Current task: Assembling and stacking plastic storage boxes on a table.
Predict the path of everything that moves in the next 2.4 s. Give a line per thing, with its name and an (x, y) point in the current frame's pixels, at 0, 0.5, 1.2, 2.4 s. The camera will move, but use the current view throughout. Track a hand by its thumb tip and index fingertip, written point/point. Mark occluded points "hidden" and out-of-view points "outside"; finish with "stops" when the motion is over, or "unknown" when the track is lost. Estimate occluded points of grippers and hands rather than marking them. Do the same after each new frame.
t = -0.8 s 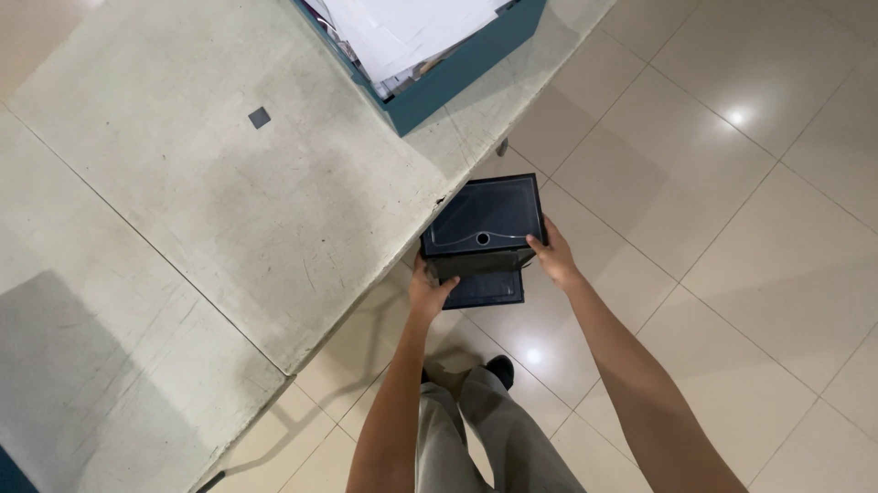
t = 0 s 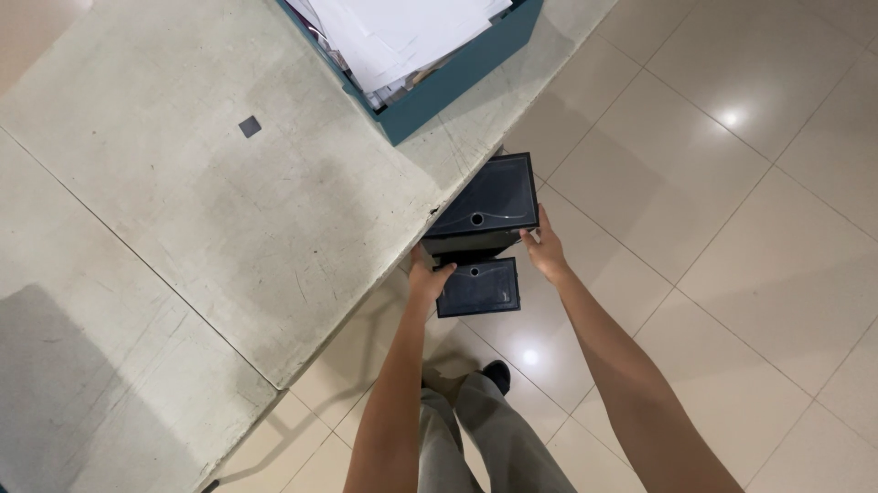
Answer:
black plastic storage box: (483, 203) (524, 211) (589, 274) (593, 282)
left hand: (453, 263)/(414, 237) (489, 274)/(452, 232) (544, 267)/(513, 239) (549, 275)/(542, 236)
right hand: (519, 227)/(541, 203) (567, 238)/(588, 222) (601, 336)/(607, 332) (589, 344)/(617, 340)

